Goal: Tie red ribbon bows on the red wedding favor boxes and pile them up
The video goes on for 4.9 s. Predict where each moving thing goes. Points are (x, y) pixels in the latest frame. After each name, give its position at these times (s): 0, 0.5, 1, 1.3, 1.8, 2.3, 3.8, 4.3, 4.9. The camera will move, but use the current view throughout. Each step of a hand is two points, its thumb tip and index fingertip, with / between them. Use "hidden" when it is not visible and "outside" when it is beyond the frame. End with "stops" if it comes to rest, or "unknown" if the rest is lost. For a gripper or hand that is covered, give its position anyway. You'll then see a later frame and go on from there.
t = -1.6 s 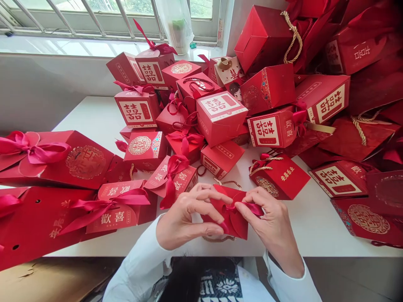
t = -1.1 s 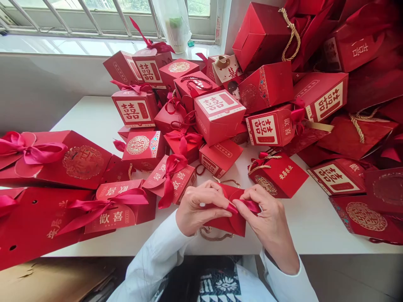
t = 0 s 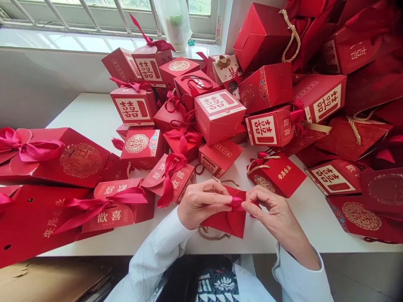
red satin ribbon: (236, 203) (235, 208) (231, 208) (227, 211) (227, 210) (234, 206) (236, 208) (237, 210) (237, 217)
left hand: (231, 208)/(240, 203) (230, 205)/(229, 189) (223, 227)/(214, 231) (215, 239)/(206, 239) (215, 234)/(215, 240) (229, 240)/(217, 235) (231, 217)/(239, 220) (229, 206)/(238, 199) (229, 205)/(231, 181)
right hand: (243, 201)/(250, 211) (254, 228)/(261, 241) (258, 213)/(258, 215) (241, 214)/(242, 201) (242, 204)/(239, 208) (242, 204)/(239, 207) (243, 203)/(241, 206) (245, 219)/(253, 232) (239, 231)/(244, 243)

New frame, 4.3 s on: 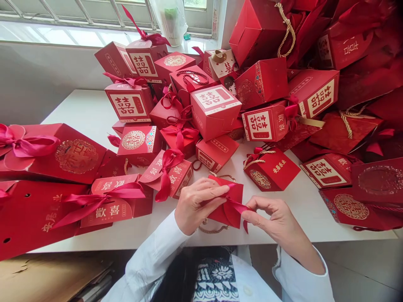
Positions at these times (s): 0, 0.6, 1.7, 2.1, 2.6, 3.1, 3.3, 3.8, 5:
red satin ribbon: (232, 202) (233, 208) (231, 211) (229, 207) (227, 198) (223, 197) (223, 195) (223, 195) (222, 199)
left hand: (225, 199)/(234, 191) (225, 198)/(226, 175) (223, 202)/(231, 198) (223, 203)/(228, 199) (222, 201)/(225, 194) (211, 196)/(218, 182) (213, 196)/(221, 191) (218, 198)/(222, 190) (211, 196)/(213, 172)
right hand: (240, 210)/(248, 223) (233, 220)/(239, 231) (249, 247)/(231, 244) (245, 224)/(244, 225) (233, 201)/(230, 204) (228, 198)/(229, 201) (230, 195)/(225, 199) (229, 195)/(226, 201) (230, 198)/(229, 202)

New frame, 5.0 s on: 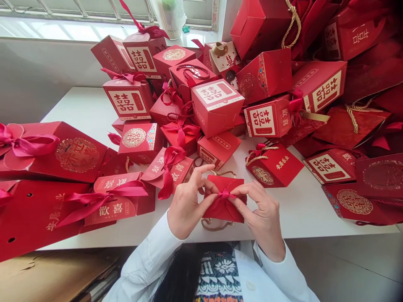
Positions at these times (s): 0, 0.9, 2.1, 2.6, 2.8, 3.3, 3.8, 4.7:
red satin ribbon: (225, 195) (225, 198) (221, 196) (217, 192) (216, 193) (217, 196) (219, 201) (220, 194)
left hand: (214, 193)/(216, 169) (198, 195)/(211, 193) (211, 210)/(214, 215) (211, 204)/(216, 209) (207, 202)/(212, 204) (218, 202)/(206, 211) (214, 195)/(202, 197) (207, 202)/(209, 212)
right hand: (233, 194)/(232, 199) (243, 201)/(246, 207) (224, 183)/(222, 187) (219, 192)/(218, 186) (220, 187)/(219, 190) (221, 187)/(219, 190) (229, 209)/(216, 214) (229, 187)/(229, 188)

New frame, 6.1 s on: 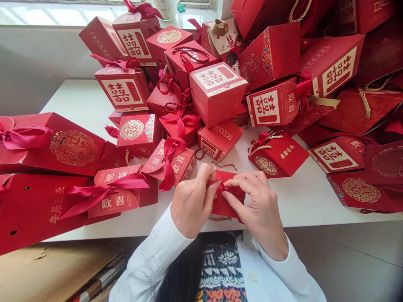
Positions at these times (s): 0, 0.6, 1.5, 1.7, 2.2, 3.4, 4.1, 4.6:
red satin ribbon: (221, 188) (222, 193) (222, 197) (223, 196) (226, 198) (223, 194) (215, 196) (213, 195)
left hand: (215, 181)/(215, 186) (216, 181)/(214, 181) (212, 185)/(214, 191) (211, 196)/(214, 188) (221, 195)/(224, 194) (220, 192)/(217, 197) (207, 190)/(212, 181) (207, 187)/(211, 179)
right hand: (226, 189)/(224, 187) (236, 202)/(236, 200) (235, 222)/(222, 224) (245, 212)/(236, 205) (237, 189)/(237, 197) (232, 198)/(228, 199) (223, 193)/(217, 192) (218, 195)/(219, 193)

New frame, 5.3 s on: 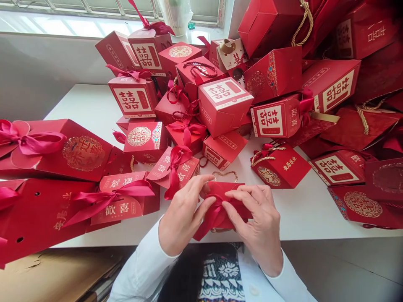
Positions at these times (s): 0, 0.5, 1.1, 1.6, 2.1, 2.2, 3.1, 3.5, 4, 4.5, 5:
red satin ribbon: (219, 205) (221, 204) (228, 205) (229, 203) (232, 203) (235, 202) (233, 206) (225, 198) (224, 202) stops
left hand: (212, 196)/(216, 182) (208, 191)/(220, 182) (210, 192)/(220, 181) (209, 192)/(218, 182) (222, 203)/(229, 194) (231, 203)/(234, 198) (214, 201)/(223, 194) (216, 192)/(218, 198) (220, 195)/(218, 204) (227, 192)/(218, 205) (221, 190)/(219, 188)
right hand: (228, 201)/(227, 198) (230, 201)/(226, 204) (253, 210)/(245, 194) (249, 202)/(250, 208) (252, 200)/(250, 202) (252, 200)/(249, 201) (256, 206)/(248, 199) (234, 207)/(227, 207) (235, 205)/(229, 205) (234, 203)/(229, 203) (235, 204)/(233, 199)

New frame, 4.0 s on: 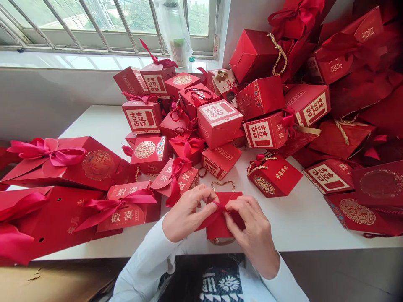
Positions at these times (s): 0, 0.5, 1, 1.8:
red satin ribbon: (220, 208) (221, 208) (222, 208) (231, 207)
left hand: (216, 202)/(215, 210) (223, 198)/(215, 211) (217, 196)/(216, 195) (232, 237)/(229, 182)
right hand: (231, 211)/(225, 211) (230, 209)/(225, 210) (231, 211)/(229, 205) (228, 234)/(244, 181)

